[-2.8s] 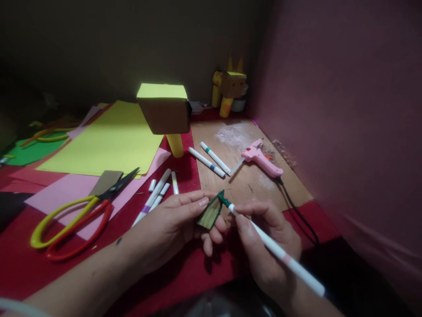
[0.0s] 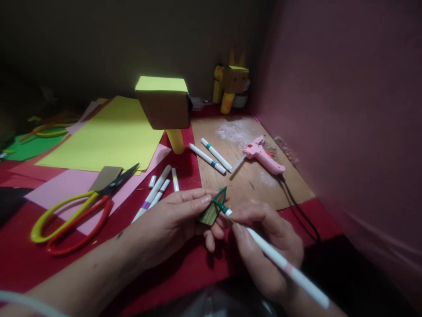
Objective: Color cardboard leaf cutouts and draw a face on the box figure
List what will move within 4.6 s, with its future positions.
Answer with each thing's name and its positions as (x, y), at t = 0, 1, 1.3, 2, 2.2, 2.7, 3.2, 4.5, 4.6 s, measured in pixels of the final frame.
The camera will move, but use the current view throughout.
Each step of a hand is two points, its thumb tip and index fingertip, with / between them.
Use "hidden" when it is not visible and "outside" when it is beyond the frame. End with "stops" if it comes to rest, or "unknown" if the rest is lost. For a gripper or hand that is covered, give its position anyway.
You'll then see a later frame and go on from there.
white marker with green tip: (272, 254) (270, 254) (268, 255) (270, 251) (269, 255) (269, 257) (269, 261) (270, 263) (269, 266)
left hand: (216, 199)/(225, 211) (213, 198)/(229, 202) (213, 199)/(229, 202) (215, 200)/(229, 209) (215, 200)/(230, 205) stops
right hand: (233, 218)/(231, 229) (237, 222)/(228, 225) (234, 224)/(226, 228) (233, 223)/(226, 223) (232, 226)/(224, 228) (231, 228)/(223, 232) (230, 233)/(224, 237) (229, 236)/(221, 245) (230, 237)/(222, 250)

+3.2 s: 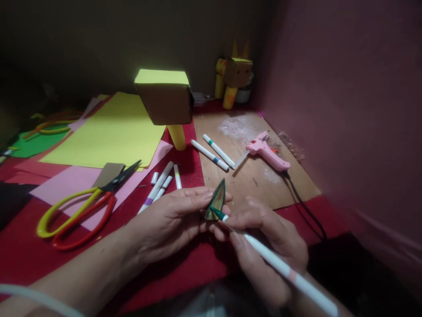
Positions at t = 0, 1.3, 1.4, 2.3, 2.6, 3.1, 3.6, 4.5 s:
white marker with green tip: (274, 260) (275, 262) (275, 265) (276, 266) (276, 265) (278, 264) (275, 264) (292, 259)
left hand: (218, 195)/(233, 199) (216, 197)/(234, 199) (216, 197)/(233, 200) (216, 197)/(232, 199) (216, 197)/(231, 200) (217, 197)/(233, 200) (216, 197)/(230, 201) (218, 197)/(232, 209)
right hand: (233, 231)/(227, 235) (233, 234)/(225, 243) (234, 235)/(225, 248) (232, 235)/(227, 252) (232, 234)/(226, 250) (235, 236)/(227, 251) (232, 237)/(225, 252) (249, 216)/(247, 221)

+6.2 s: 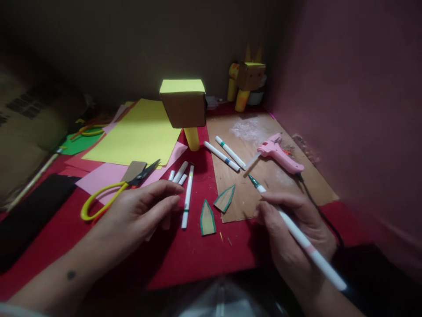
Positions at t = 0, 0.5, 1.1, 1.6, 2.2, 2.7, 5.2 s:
white marker with green tip: (297, 232) (288, 236) (291, 238) (287, 233) (280, 227) (275, 230) (195, 233)
small white marker cap: (171, 175) (171, 175) (171, 175) (171, 175) (171, 175) (167, 166) (180, 214)
left hand: (182, 196)/(183, 200) (184, 197)/(185, 196) (163, 182)/(164, 189) (158, 174)/(159, 180) (163, 172)/(162, 180) (168, 167)/(171, 171) (197, 215)/(191, 216)
right hand: (260, 205)/(260, 201) (259, 210)/(254, 203) (260, 211)/(261, 204) (257, 210)/(257, 207) (257, 213)/(261, 205) (256, 216)/(252, 207) (205, 243)/(189, 247)

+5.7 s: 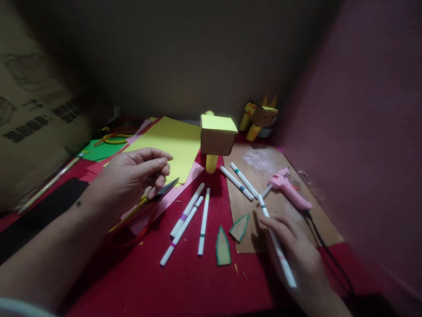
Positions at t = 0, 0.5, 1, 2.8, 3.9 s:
white marker with green tip: (277, 242) (269, 225) (267, 226) (272, 218) (272, 218)
small white marker cap: (260, 200) (271, 194) (268, 199) (272, 198) hidden
white marker with magenta band: (182, 231) (182, 231) (182, 231) (212, 241) (350, 220)
left hand: (170, 163)/(170, 159) (190, 185)/(189, 188) (196, 194)/(195, 199) (211, 224)/(199, 241) unknown
right hand: (271, 235)/(259, 220) (269, 223)/(259, 209) (274, 226)/(259, 210) (208, 216)/(200, 211) (288, 192)/(294, 213)

